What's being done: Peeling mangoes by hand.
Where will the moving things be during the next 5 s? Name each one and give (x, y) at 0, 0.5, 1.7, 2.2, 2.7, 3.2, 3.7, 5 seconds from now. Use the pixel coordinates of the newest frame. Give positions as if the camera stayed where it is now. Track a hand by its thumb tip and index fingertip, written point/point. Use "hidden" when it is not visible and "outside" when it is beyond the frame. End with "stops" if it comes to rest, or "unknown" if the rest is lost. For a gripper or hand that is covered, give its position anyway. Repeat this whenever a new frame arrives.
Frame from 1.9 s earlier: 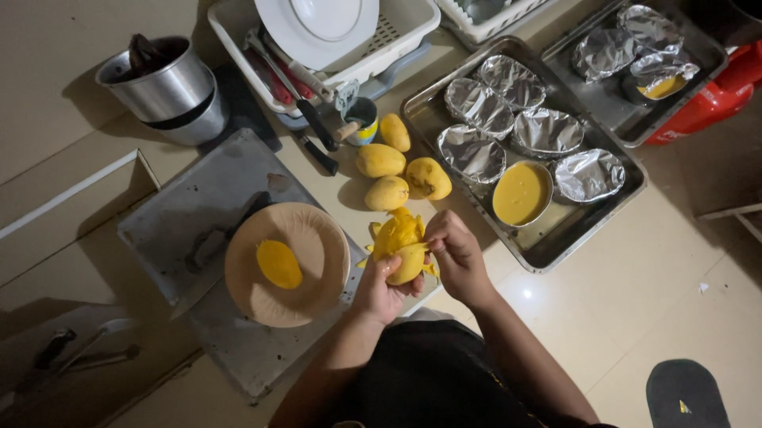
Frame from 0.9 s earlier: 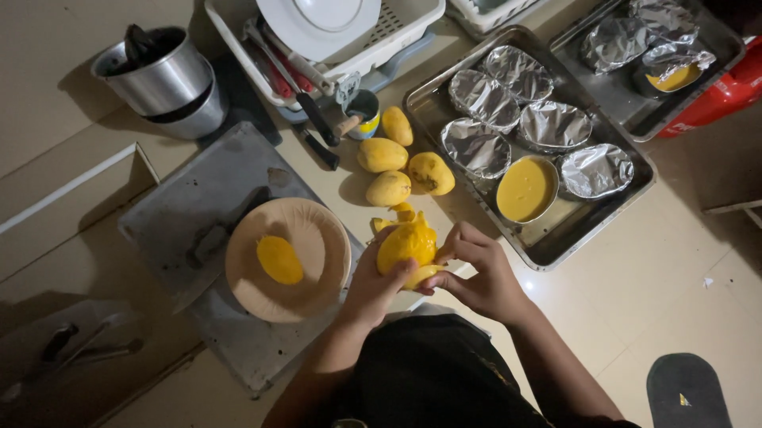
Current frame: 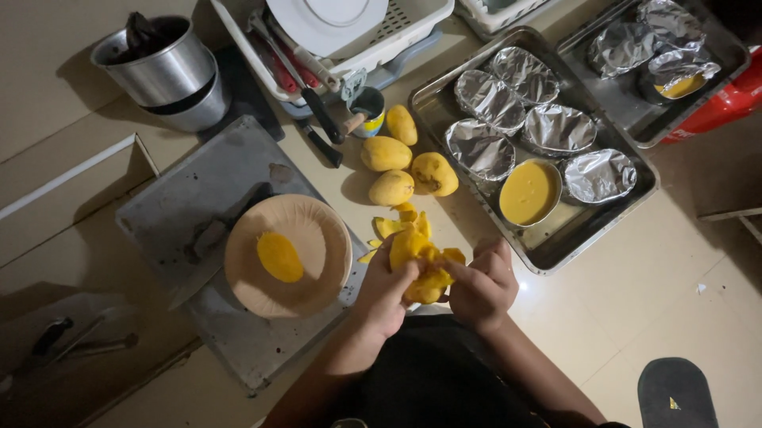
peeled yellow mango: (412, 258) (405, 260) (432, 269) (419, 255) (344, 226) (394, 235) (404, 248) (399, 262)
left hand: (418, 262)/(414, 234) (385, 241)/(406, 235) (414, 244)/(426, 248) (421, 244)/(413, 228) (358, 233)/(335, 203) (390, 253)/(380, 203) (389, 233)/(386, 222) (416, 289)/(405, 231)
right hand: (445, 262)/(447, 262) (449, 271)/(449, 272) (468, 253)/(470, 254) (452, 271)/(448, 273) (472, 250)/(475, 242) (391, 268)/(402, 218) (399, 268)/(417, 224) (412, 272)/(415, 256)

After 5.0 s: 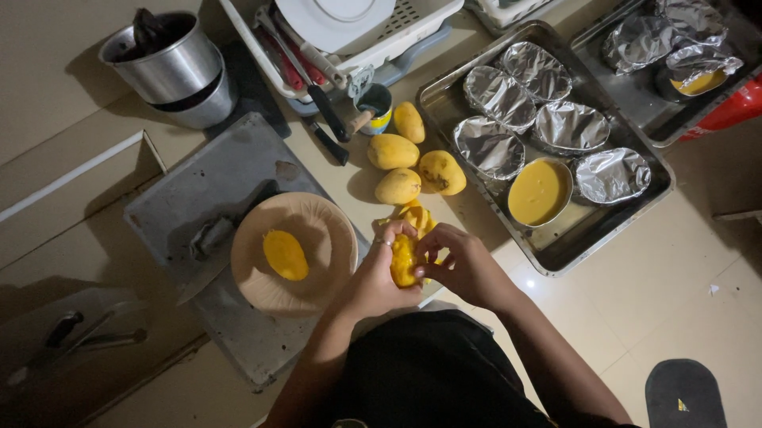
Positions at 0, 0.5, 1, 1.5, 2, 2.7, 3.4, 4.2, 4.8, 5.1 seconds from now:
peeled yellow mango: (404, 259) (408, 257) (408, 245) (355, 212) (371, 228) (304, 218) (284, 232) stops
pale yellow mango: (398, 187) (398, 187) (398, 187) (398, 187) (398, 187) (398, 187) (395, 183) (415, 250) (440, 254) (444, 253)
peeled yellow mango: (286, 254) (286, 254) (286, 254) (286, 254) (286, 254) (286, 254) (260, 246) (256, 260) stops
left hand: (421, 287)/(411, 229) (425, 287)/(416, 227) (420, 274)/(412, 229) (358, 214)/(350, 192) (367, 224)/(366, 198) (324, 230)/(306, 204) (309, 258)/(278, 241) (394, 232)/(401, 218) (412, 253)/(416, 234) (419, 252)/(419, 240)
right hand: (417, 269)/(421, 254) (424, 266)/(426, 254) (434, 260)/(430, 258) (459, 247)/(458, 257) (425, 245)/(431, 234) (439, 262)/(439, 255) (409, 210)/(408, 187) (426, 268)/(415, 229) (420, 272)/(424, 239) (423, 268)/(430, 239)

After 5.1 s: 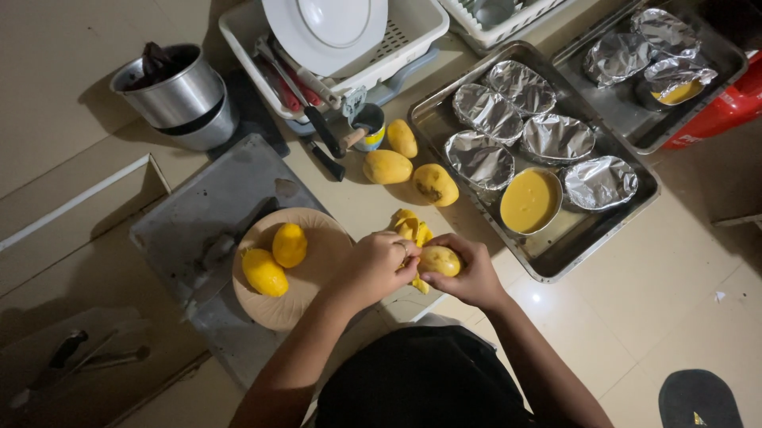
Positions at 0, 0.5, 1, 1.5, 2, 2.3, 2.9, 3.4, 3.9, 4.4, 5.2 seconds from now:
pale yellow mango: (438, 262) (436, 258) (452, 259) (462, 256) (439, 270) (435, 280) (427, 266) (428, 259) (432, 262) (439, 267) (435, 239)
left hand: (418, 263)/(418, 251) (412, 252)/(406, 243) (407, 256)/(409, 257) (412, 242)/(418, 219) (424, 258)/(423, 249) (419, 259)/(421, 252) (408, 259)/(403, 254) (412, 253)/(411, 241) (408, 254)/(405, 256) (418, 254)/(411, 261) (407, 252)/(408, 266)
right hand: (423, 279)/(430, 250) (436, 274)/(431, 231) (488, 237)/(443, 233) (494, 226)/(451, 230) (449, 234)/(420, 248) (442, 247)/(418, 254) (436, 247)/(416, 242) (436, 233)/(431, 237) (432, 239)/(425, 246) (438, 239)/(422, 250) (457, 250)/(441, 214)

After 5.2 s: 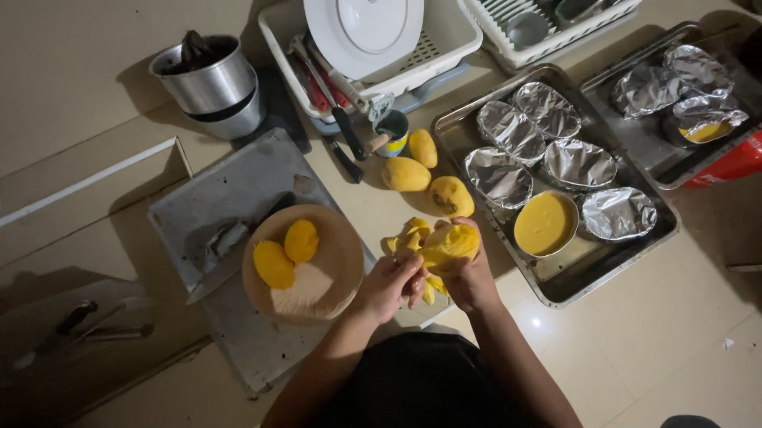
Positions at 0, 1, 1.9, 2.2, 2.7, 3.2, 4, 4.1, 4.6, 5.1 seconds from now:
pale yellow mango: (452, 246) (461, 247) (438, 247) (433, 242) (426, 259) (440, 246) (451, 261) (445, 267) (444, 272) (435, 271)
left hand: (418, 257)/(418, 272) (435, 252)/(418, 244) (442, 268)/(426, 251) (438, 259)/(426, 256) (423, 245)/(415, 244) (439, 268)/(433, 259) (415, 255)/(409, 276) (428, 253)/(414, 282) (425, 261)/(426, 272) (421, 260)/(415, 275)
right hand: (469, 259)/(455, 222) (436, 268)/(475, 212) (429, 261)/(448, 223) (422, 256)/(447, 220) (414, 276)/(418, 241) (455, 224)/(433, 222) (439, 263)/(461, 238) (428, 271)/(449, 245) (420, 289)/(453, 251) (415, 294)/(439, 242)

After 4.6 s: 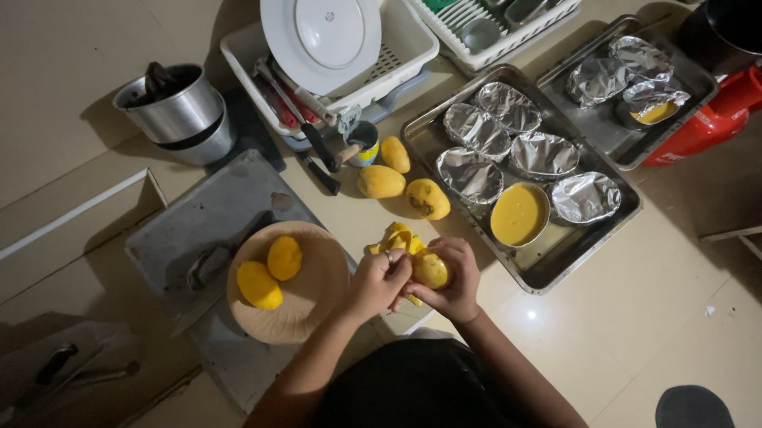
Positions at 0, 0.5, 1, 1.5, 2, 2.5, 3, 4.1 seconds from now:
pale yellow mango: (430, 270) (421, 270) (440, 252) (462, 242) (539, 216) (454, 253) (437, 252) (454, 236)
left hand: (411, 261)/(412, 272) (407, 260)/(402, 275) (412, 250)/(409, 265) (406, 255)/(403, 266) (397, 287)/(396, 295) (426, 262)/(426, 281) (435, 280)/(420, 283) (433, 264)/(431, 267)
right hand: (407, 290)/(436, 249) (403, 295)/(423, 240) (423, 268)/(437, 235) (466, 241)/(472, 214) (564, 217)/(557, 186) (460, 263)/(459, 211) (440, 246)/(421, 248) (459, 233)/(456, 217)

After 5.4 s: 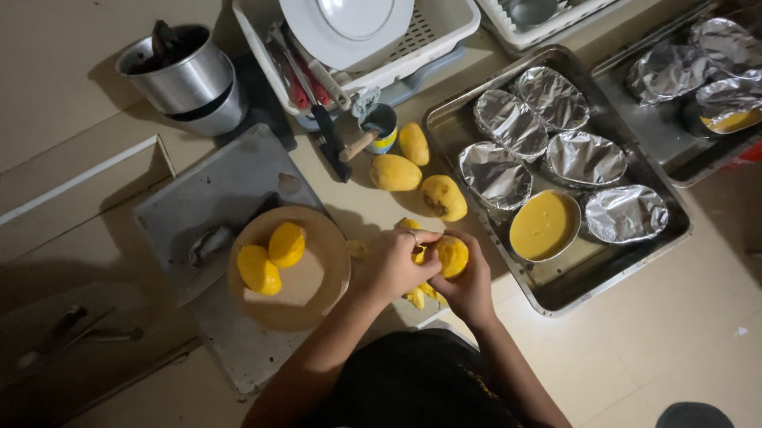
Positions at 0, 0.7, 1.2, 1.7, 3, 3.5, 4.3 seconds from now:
pale yellow mango: (448, 257) (468, 254) (479, 241) (483, 230) (452, 270) (454, 281) (478, 264)
left hand: (436, 253)/(437, 233) (448, 245)/(443, 239) (431, 233)/(436, 233) (386, 238)/(395, 243) (434, 271)/(432, 259) (435, 272)/(434, 262) (409, 221)/(409, 225)
right hand: (426, 270)/(447, 234) (446, 266)/(468, 234) (478, 244)/(475, 221) (514, 219)/(485, 209) (431, 289)/(447, 245) (430, 290)/(455, 257) (457, 270)/(490, 244)

